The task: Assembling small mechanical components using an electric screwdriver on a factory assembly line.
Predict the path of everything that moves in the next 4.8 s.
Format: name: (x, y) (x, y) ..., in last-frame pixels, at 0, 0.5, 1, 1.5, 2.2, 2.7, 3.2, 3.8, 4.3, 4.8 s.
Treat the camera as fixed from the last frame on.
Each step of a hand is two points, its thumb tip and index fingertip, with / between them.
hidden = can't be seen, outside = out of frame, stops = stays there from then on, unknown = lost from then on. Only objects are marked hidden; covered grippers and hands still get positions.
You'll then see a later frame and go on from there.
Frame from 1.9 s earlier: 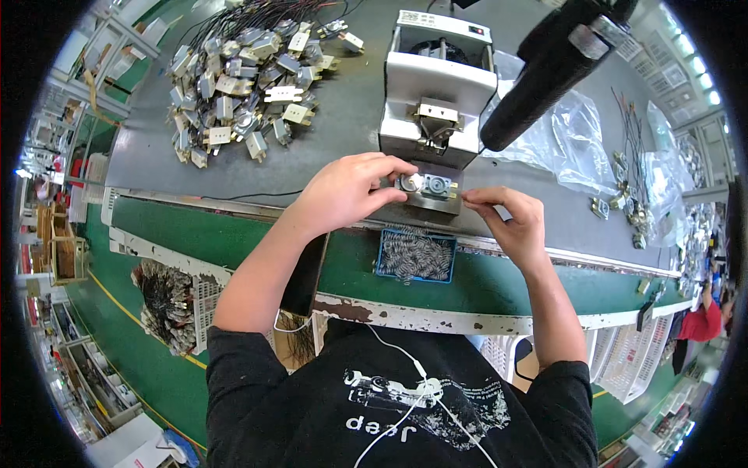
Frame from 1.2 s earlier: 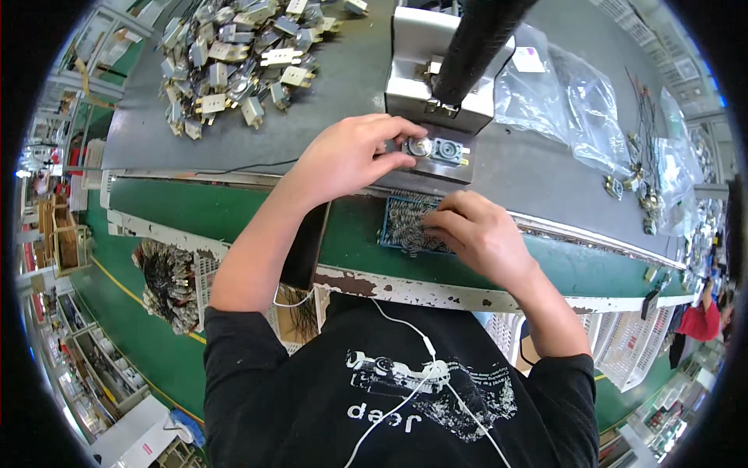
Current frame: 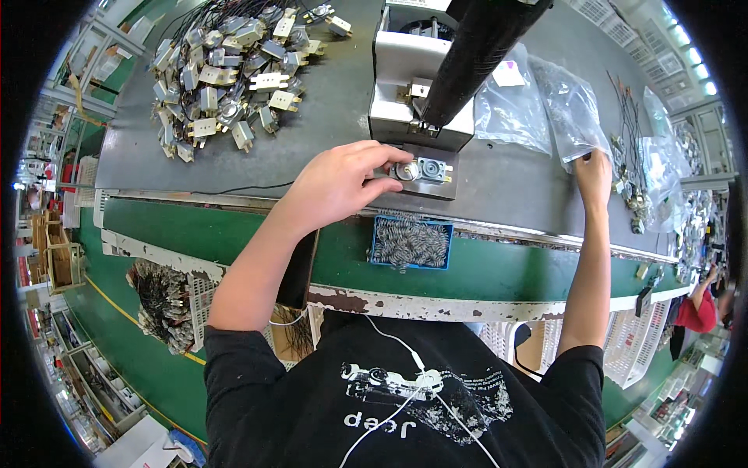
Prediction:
black electric screwdriver: (482, 47) (482, 47) (482, 47) (482, 47) (482, 47) (506, 52) (530, 66) (525, 91) (518, 95) (510, 103)
round metal cap with black wire: (407, 170) (414, 169) (402, 170) (406, 174) (422, 178) (431, 164) (436, 168) stops
left hand: (396, 189)/(404, 162) (399, 185)/(411, 158) (391, 188)/(398, 162) (395, 191)/(406, 163) (405, 197)/(419, 166) (423, 174)/(430, 150) (424, 179)/(429, 158) (425, 179)/(428, 158) (428, 180)/(423, 162) (430, 178)/(422, 164)
right hand: (577, 152)/(585, 151) (563, 159)/(562, 147) (442, 159)/(443, 155) (445, 164)/(444, 148) (442, 184)/(443, 141) (464, 34)/outside (607, 77)/outside (496, 62)/(494, 17) (471, 75)/(544, 13) (476, 73)/(553, 13)

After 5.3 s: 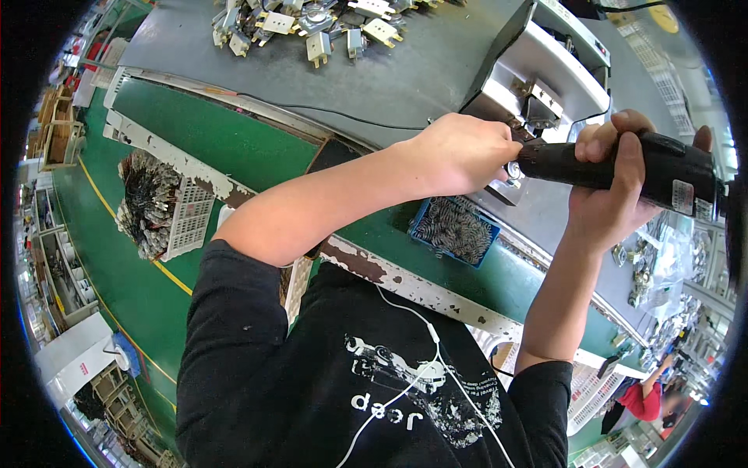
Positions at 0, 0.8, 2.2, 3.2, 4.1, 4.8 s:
black electric screwdriver: (625, 168) (624, 171) (625, 141) (618, 131) (620, 131) (668, 166)
right hand: (623, 136)/(691, 125) (624, 140)/(695, 131) (619, 125)/(613, 86) (602, 99)/(662, 76) (583, 98)/(659, 74) (702, 152)/(689, 112)

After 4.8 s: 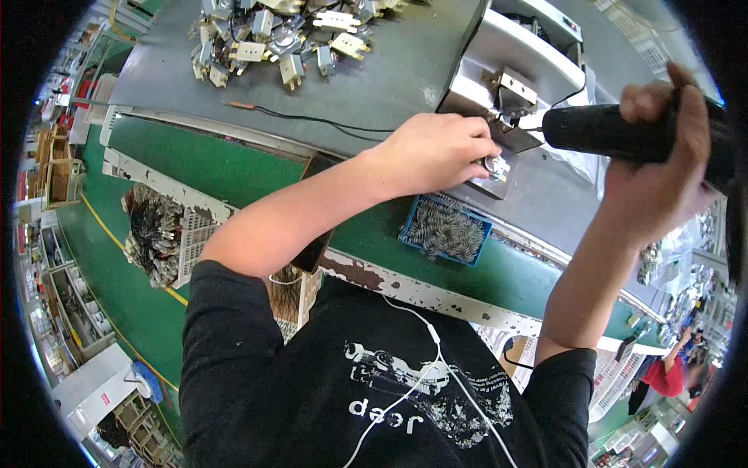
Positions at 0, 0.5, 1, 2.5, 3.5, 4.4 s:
black electric screwdriver: (649, 133) (630, 101) (625, 83) (619, 76) (614, 131) (604, 125)
right hand: (681, 112)/(661, 71) (628, 59)/(680, 60) (605, 34)/(642, 25) (590, 32)/(635, 41) (575, 96)/(649, 71) (554, 97)/(635, 57)

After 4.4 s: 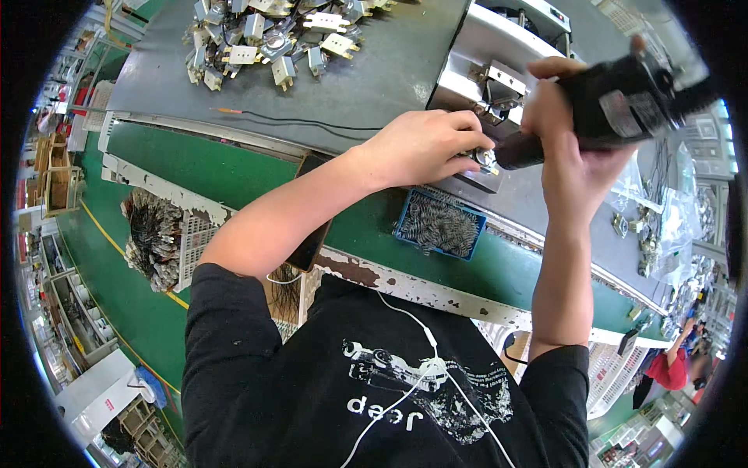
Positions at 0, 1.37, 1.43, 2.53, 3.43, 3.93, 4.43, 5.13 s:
black electric screwdriver: (596, 111) (623, 123) (624, 123) (622, 70) (622, 70) (622, 70) (642, 134) (611, 139)
metal thermostat with black wire: hidden hidden hidden (426, 170) (486, 160) stops
left hand: (472, 168)/(484, 148) (211, 256)/(202, 247) (213, 252)/(201, 243) (420, 191)/(431, 145) (422, 152)/(428, 141) (467, 167)/(486, 150) (474, 170)/(490, 155) (474, 170)/(487, 155)

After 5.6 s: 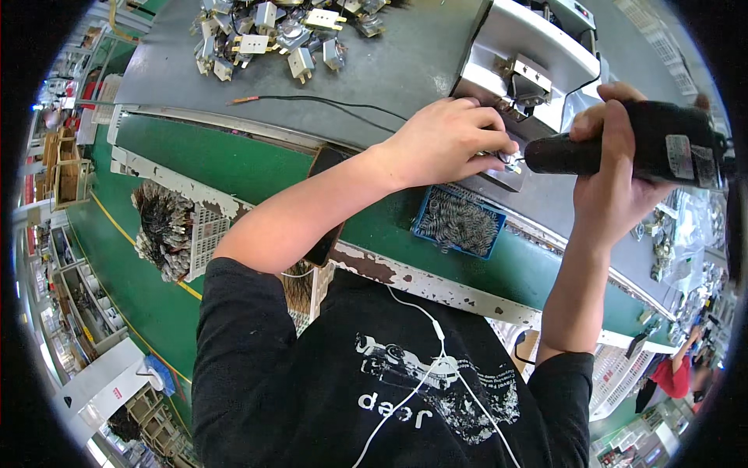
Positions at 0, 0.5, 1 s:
black electric screwdriver: (629, 146) (634, 143) (672, 197)
left hand: (496, 166)/(510, 151) (495, 168)/(511, 154) (526, 137)/(529, 130)
right hand: (605, 111)/(613, 83) (611, 121)/(609, 104) (702, 174)/(683, 111)

